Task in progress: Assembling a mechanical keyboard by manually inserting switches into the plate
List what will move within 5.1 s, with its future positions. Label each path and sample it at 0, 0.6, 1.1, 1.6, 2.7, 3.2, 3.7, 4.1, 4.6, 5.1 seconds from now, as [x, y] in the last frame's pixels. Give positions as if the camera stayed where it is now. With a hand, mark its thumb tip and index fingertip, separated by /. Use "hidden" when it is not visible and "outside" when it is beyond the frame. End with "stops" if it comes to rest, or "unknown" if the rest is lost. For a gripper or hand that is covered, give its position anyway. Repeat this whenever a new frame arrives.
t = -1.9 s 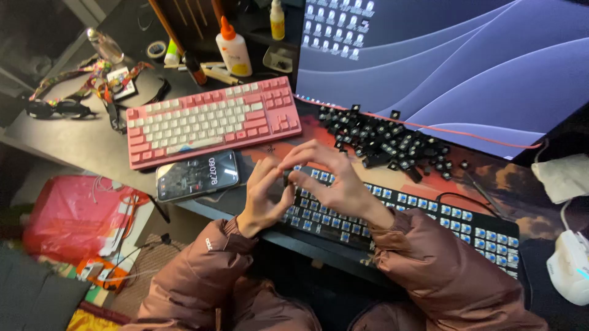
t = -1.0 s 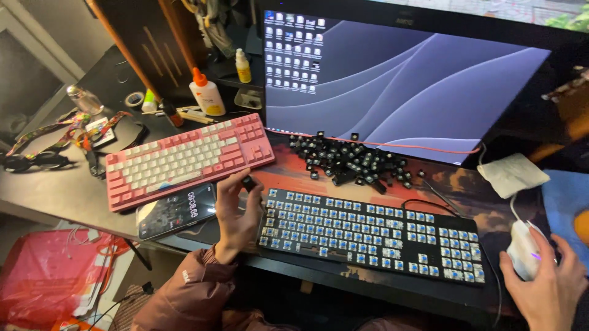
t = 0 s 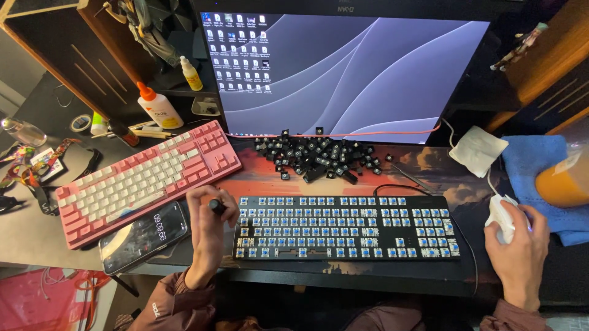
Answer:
white computer mouse: [503, 217] [504, 220] [497, 220] [487, 217] [502, 217] stops
left hand: [206, 207]/[217, 200] [200, 207]/[220, 201] [196, 195]/[212, 207] [200, 196]/[222, 205] [208, 199]/[222, 203] [216, 198]/[214, 201] [199, 195]/[226, 209] [205, 197]/[226, 210] [210, 199]/[215, 201] [214, 199]/[215, 206]
right hand: [497, 226]/[503, 203] [499, 230]/[504, 206] [495, 228]/[499, 204] [483, 224]/[484, 202] [495, 221]/[504, 201] [492, 220]/[501, 199] [494, 223]/[499, 202] [492, 223]/[503, 198] [495, 226]/[503, 202] [495, 227]/[502, 202]

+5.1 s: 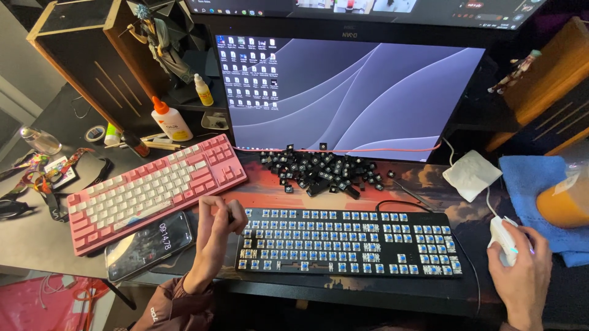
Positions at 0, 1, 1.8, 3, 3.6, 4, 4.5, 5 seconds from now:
black-handled screwdriver: [230, 218] [230, 220] [232, 215] [231, 212] [240, 210] [244, 209] [232, 219] [233, 217]
white computer mouse: [503, 239] [491, 237] [502, 241] hidden hidden [500, 251] stops
white folded tissue: [472, 176] [472, 176] [472, 176] [461, 158] [450, 173] [444, 183] stops
left hand: [223, 210]/[223, 218] [217, 204]/[235, 228] [229, 213]/[228, 216] [229, 201]/[230, 202] [233, 204]/[248, 206] [235, 209]/[236, 189] [210, 224]/[224, 209] [224, 236]/[226, 219]
right hand: [499, 247]/[505, 222] [487, 243]/[489, 223] [500, 246]/[502, 225] [461, 177]/[463, 172] [443, 198]/[446, 184] [291, 219]/[272, 195] [216, 239]/[224, 219] [219, 227]/[222, 206]

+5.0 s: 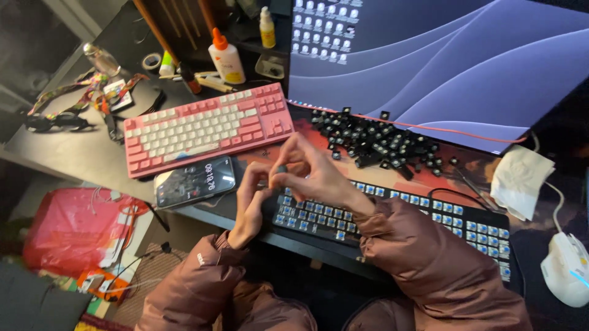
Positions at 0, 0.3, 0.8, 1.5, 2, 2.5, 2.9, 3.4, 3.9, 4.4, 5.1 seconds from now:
black-handled screwdriver: [281, 173] [279, 171] [278, 175] [285, 192] [377, 210] stops
white folded tissue: [520, 181] [520, 181] [520, 181] [520, 181] [520, 181] [520, 181] [520, 181] [520, 181] [520, 181] [520, 181] [551, 183]
left hand: [269, 190]/[273, 173] [257, 179]/[250, 162] [252, 154]/[253, 143] [269, 162]/[270, 155] [260, 157]/[262, 152] [278, 157]/[276, 156] [286, 166]/[286, 169] [288, 170]/[289, 168] [290, 170]/[290, 169] stops
right hand: [272, 181]/[277, 161] [266, 182]/[276, 165] [270, 180]/[272, 163] [274, 200]/[274, 187] [373, 246]/[368, 237] [451, 253]/[451, 226] [560, 265]/[576, 238] [562, 264]/[577, 242] [560, 264]/[571, 242] [564, 247]/[575, 231] [576, 195]/[574, 182]

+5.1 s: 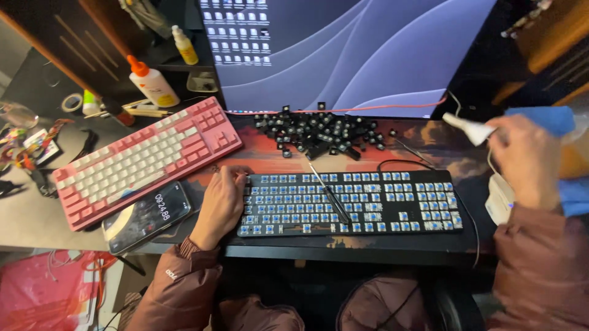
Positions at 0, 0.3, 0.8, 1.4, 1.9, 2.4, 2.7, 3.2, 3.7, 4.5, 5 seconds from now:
black-handled screwdriver: [331, 196] [331, 196] [331, 196] [331, 196] [331, 196] [331, 196] [331, 196] [331, 196] [326, 193] [318, 188] [300, 149]
white folded tissue: [472, 130] [504, 117] [488, 127] stops
left hand: [243, 178]/[243, 174] [244, 177]/[243, 174] [238, 175]/[238, 172] [286, 215]/[282, 188] [282, 210]/[280, 193] [223, 169]/[231, 163] [227, 174]/[235, 172] [231, 185]/[246, 179] [226, 186]/[245, 175] [240, 192]/[254, 182] [237, 190]/[251, 177]
right hand: [493, 136]/[489, 125] [534, 117]/[526, 110] [510, 141]/[493, 122] [292, 223]/[283, 215] [288, 214]/[288, 208] [298, 176]/[299, 175] [296, 175]/[301, 177] [296, 179]/[303, 182] [297, 191]/[300, 186] [329, 195]/[314, 167] [303, 148]/[301, 136]

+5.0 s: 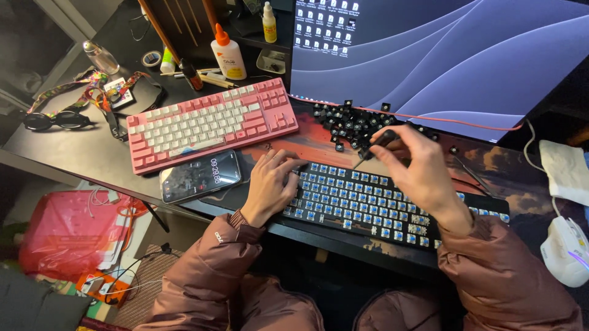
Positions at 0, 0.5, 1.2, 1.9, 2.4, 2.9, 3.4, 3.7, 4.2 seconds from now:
black-handled screwdriver: [375, 147] [368, 151] [366, 156] [374, 156] [375, 150] [353, 148] [357, 144] [371, 140] [383, 136]
left hand: [291, 173]/[306, 165] [293, 174]/[306, 170] [291, 176]/[305, 169] [291, 173]/[305, 169] [291, 173]/[305, 169] [269, 155]/[278, 138] [267, 149]/[267, 147] [271, 149]/[269, 147] [272, 148]/[270, 147]
right hand: [373, 147]/[372, 135] [368, 153]/[369, 141] [336, 157]/[329, 125] [356, 136]/[332, 124] [364, 130]/[334, 143] [368, 128]/[341, 141] [362, 129]/[341, 140] [357, 138]/[351, 130] [358, 137]/[351, 130]

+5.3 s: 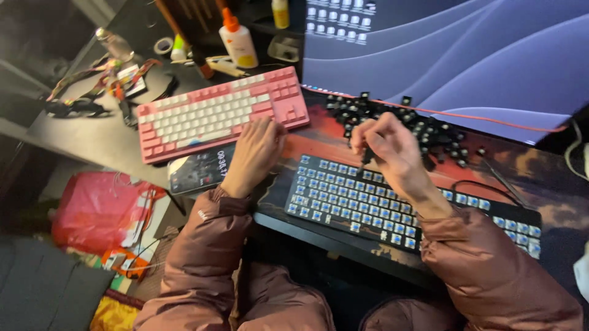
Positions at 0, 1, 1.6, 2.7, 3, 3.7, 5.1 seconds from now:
left hand: [284, 136]/[279, 133] [300, 214]/[293, 209] [299, 214]/[293, 209] [300, 207]/[295, 212] [298, 207]/[292, 210] [293, 209]/[292, 208] [282, 214]/[293, 203]
right hand: [370, 135]/[371, 142] [372, 139]/[378, 133] [400, 126]/[365, 137] [382, 137]/[365, 145] stops

